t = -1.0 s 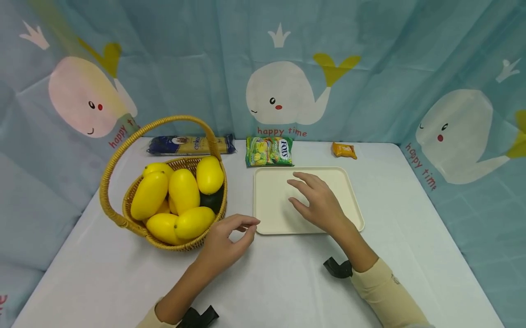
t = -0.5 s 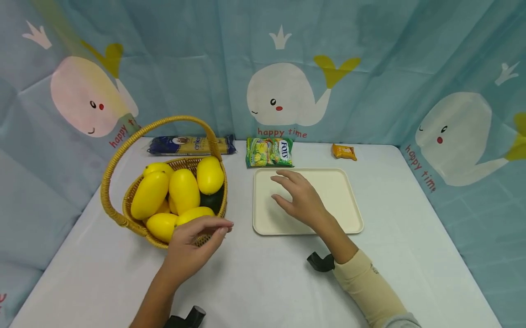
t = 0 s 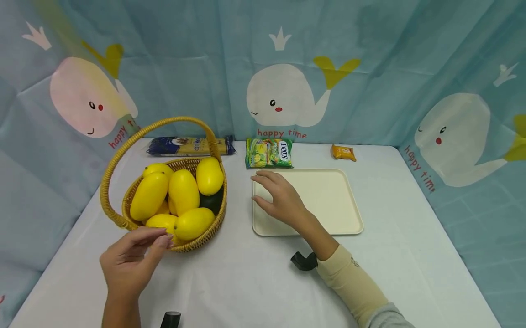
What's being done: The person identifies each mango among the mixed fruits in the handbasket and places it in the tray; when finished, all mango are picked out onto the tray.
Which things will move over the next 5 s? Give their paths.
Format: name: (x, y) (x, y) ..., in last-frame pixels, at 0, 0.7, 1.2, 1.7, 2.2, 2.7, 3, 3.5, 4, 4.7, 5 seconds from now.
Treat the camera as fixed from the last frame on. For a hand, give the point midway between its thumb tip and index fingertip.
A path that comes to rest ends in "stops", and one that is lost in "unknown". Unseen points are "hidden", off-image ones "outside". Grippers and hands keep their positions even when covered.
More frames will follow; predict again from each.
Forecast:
yellow mango: (210, 176) (210, 176) (210, 176) (206, 176) (207, 174) (208, 172) (211, 170) (222, 167) (247, 159) (260, 165) (262, 168)
left hand: (157, 234) (107, 229) (129, 227) stops
right hand: (246, 188) (220, 184) (205, 184) (203, 179) (201, 178) (203, 172) (209, 166) (221, 154) (247, 144) (261, 151) (262, 154)

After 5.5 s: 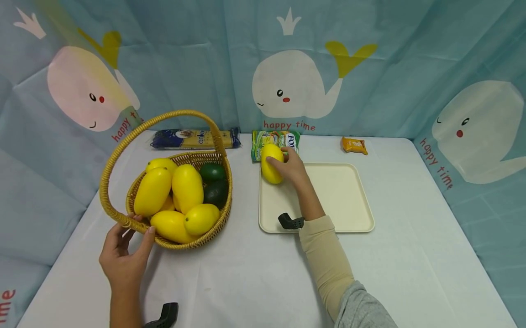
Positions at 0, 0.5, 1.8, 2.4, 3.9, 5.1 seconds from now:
yellow mango: (187, 188) (187, 188) (187, 188) (193, 186) (197, 180) (258, 155)
right hand: (270, 153) (269, 154) (226, 157) (192, 177) (190, 175) (257, 148)

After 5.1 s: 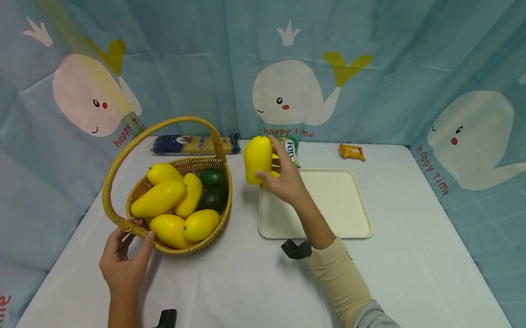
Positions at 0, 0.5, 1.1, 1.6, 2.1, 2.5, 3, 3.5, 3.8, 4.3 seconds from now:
yellow mango: (258, 160) (287, 153) (296, 162) (291, 167) stops
right hand: (257, 154) (287, 146) (297, 155) (291, 159) (292, 159) (292, 160) (291, 158) (293, 157) (292, 150) (238, 187)

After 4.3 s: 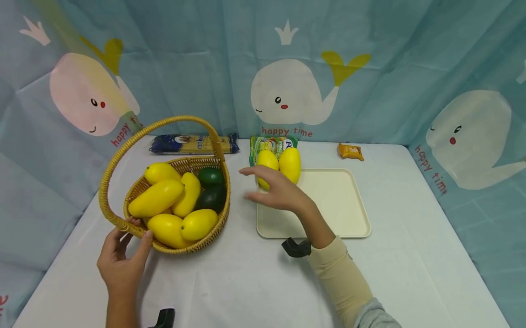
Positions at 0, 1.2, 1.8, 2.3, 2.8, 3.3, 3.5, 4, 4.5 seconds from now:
yellow mango: (199, 225) (197, 220) (198, 213) (198, 217) (196, 224) (193, 219) (192, 216) (204, 204) (228, 191)
right hand: (236, 186) (185, 220) (183, 214) (184, 217) (189, 223) (187, 218) (186, 214) (202, 198) (228, 184)

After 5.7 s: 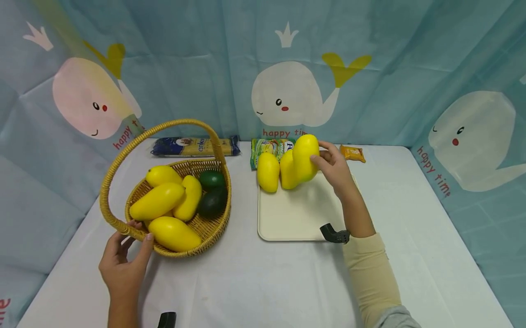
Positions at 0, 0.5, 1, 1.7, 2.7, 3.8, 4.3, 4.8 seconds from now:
yellow mango: (306, 159) (317, 167) (314, 171) stops
right hand: (309, 148) (319, 158) (317, 161) (317, 160) (320, 149) (172, 197) (157, 200) (160, 199)

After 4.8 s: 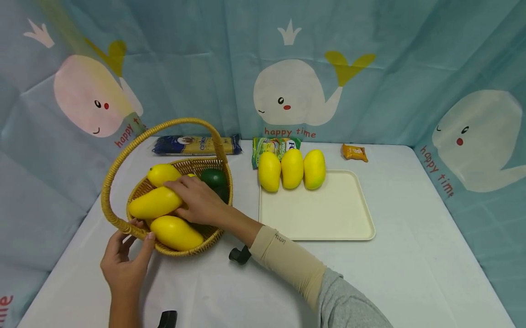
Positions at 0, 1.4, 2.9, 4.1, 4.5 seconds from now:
yellow mango: (156, 202) (196, 172) (197, 184) (237, 190) (261, 182)
right hand: (161, 198) (186, 165) (190, 173) (231, 180) (256, 173)

